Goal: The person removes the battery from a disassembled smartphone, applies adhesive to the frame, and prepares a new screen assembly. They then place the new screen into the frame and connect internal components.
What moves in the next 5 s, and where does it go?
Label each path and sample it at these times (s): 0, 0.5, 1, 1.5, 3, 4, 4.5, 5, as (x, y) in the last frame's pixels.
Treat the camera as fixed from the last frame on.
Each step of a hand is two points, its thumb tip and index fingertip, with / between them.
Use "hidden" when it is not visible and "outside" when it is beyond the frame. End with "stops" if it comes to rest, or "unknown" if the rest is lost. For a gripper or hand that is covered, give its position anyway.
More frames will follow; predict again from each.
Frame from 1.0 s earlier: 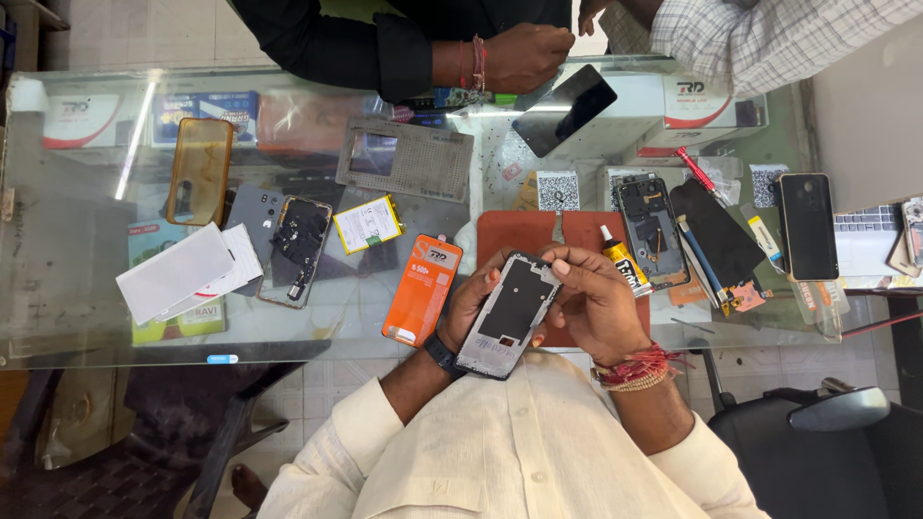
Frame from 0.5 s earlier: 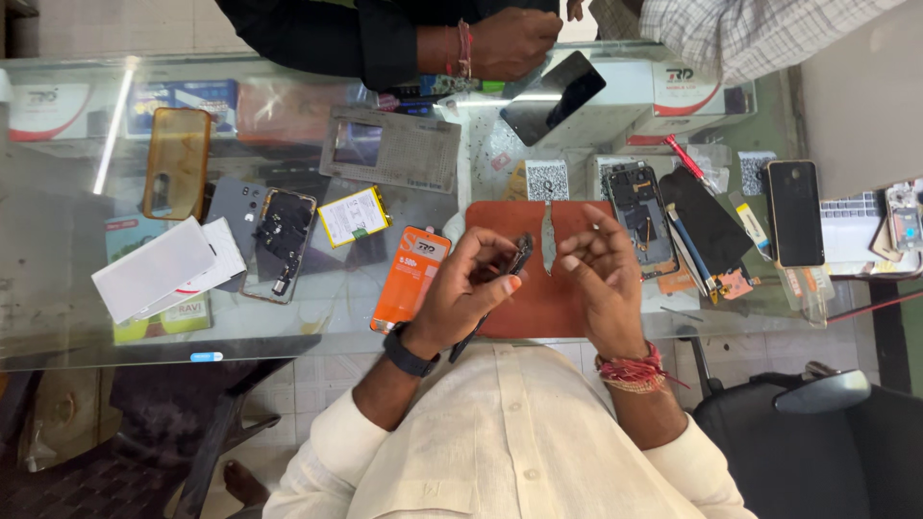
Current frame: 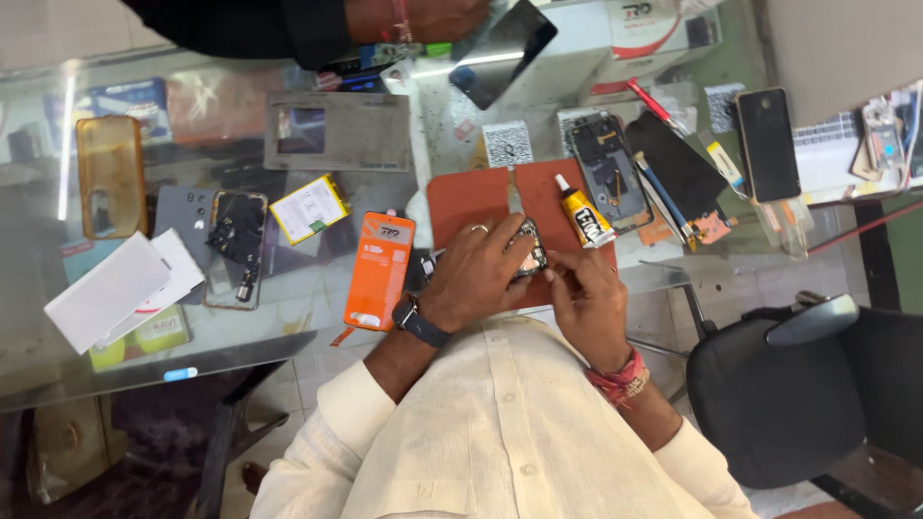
smartphone mid-frame with yellow flex cable: (493, 259) (507, 245) (501, 243) (499, 240) (484, 242) stops
new screen assembly with orange protective film: (378, 271) (378, 271) (378, 271) (378, 271) (378, 266) (378, 257) (383, 251) (383, 249)
left hand: (524, 280)/(529, 242) (522, 281)/(526, 242) (510, 274)/(517, 240) (510, 265)/(517, 233) (333, 350)/(336, 337) (345, 327)/(351, 324) (346, 327)/(355, 321) (346, 324)/(354, 315)
right hand: (552, 271)/(552, 256) (554, 276)/(561, 257) (540, 270)/(550, 247) (530, 268)/(549, 237) (395, 337)/(380, 322) (347, 308)/(325, 300) (345, 307)/(329, 304) (345, 307)/(330, 307)

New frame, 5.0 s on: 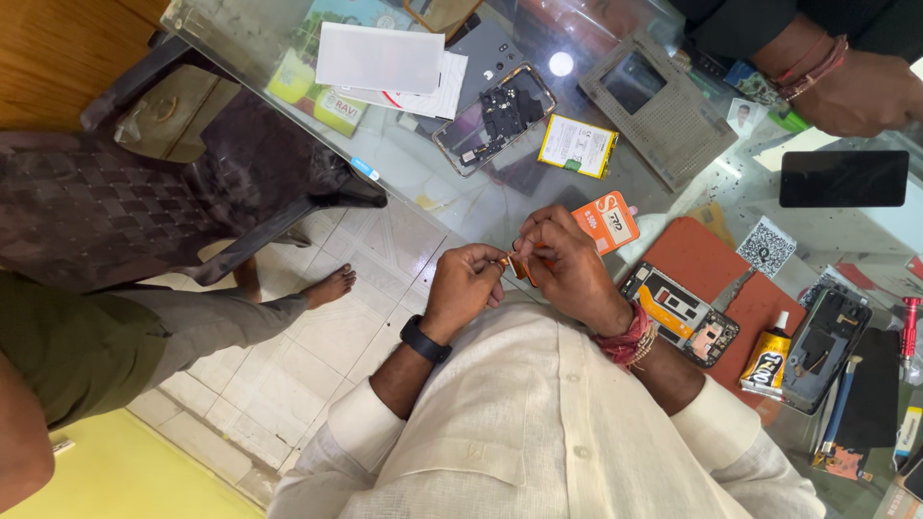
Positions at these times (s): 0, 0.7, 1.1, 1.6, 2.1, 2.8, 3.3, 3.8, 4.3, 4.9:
new screen assembly with orange protective film: (581, 236) (581, 237) (581, 235) (582, 236) (581, 236) (578, 240) (579, 242) (579, 246) (594, 264) (619, 221)
left hand: (502, 264)/(510, 262) (503, 262)/(510, 260) (503, 261)/(510, 259) (504, 262)/(512, 259) (505, 265)/(512, 262) (507, 272)/(501, 282) (507, 279)/(500, 289) (512, 254)/(506, 270) (588, 267)/(592, 266) (615, 266)/(624, 235)
right hand: (529, 256)/(526, 248) (529, 258)/(529, 255) (527, 257)/(531, 255) (527, 259)/(530, 257) (521, 264)/(522, 254) (563, 309)/(543, 302) (532, 312)/(530, 285) (534, 284)/(525, 280) (568, 345)/(561, 335) (613, 316)/(622, 294)

